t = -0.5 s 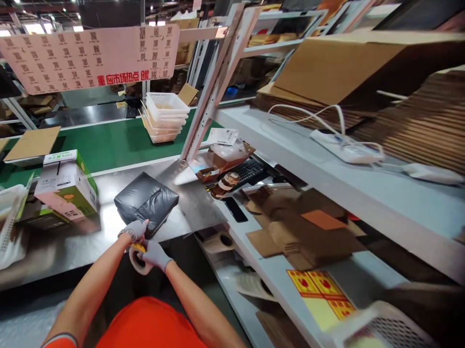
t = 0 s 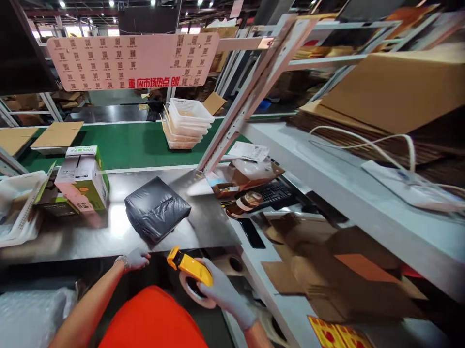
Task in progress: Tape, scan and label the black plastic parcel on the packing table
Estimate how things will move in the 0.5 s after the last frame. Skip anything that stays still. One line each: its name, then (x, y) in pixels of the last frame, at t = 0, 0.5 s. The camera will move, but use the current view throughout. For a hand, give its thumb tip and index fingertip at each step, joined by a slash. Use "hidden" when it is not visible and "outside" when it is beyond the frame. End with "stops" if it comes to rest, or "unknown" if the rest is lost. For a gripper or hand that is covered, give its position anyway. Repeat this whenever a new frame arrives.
orange tape dispenser with tape roll: (193, 276) (201, 230)
left hand: (151, 263)/(150, 259) (136, 221)/(135, 220)
right hand: (199, 285)/(190, 263) (215, 241)/(199, 220)

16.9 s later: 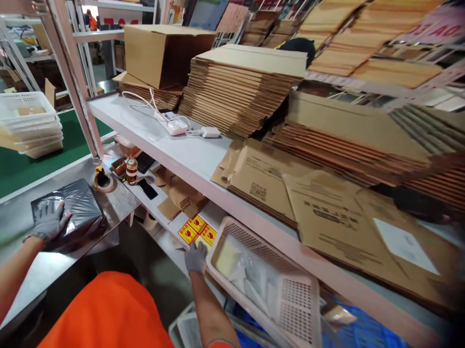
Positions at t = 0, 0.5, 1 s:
yellow and red fragile sticker sheet: (198, 233) (183, 253) (130, 240)
left hand: (67, 215)/(61, 205) (90, 216)/(85, 209) (127, 240)/(130, 238)
right hand: (188, 252)/(189, 244) (181, 258)/(177, 256) (142, 261)/(136, 258)

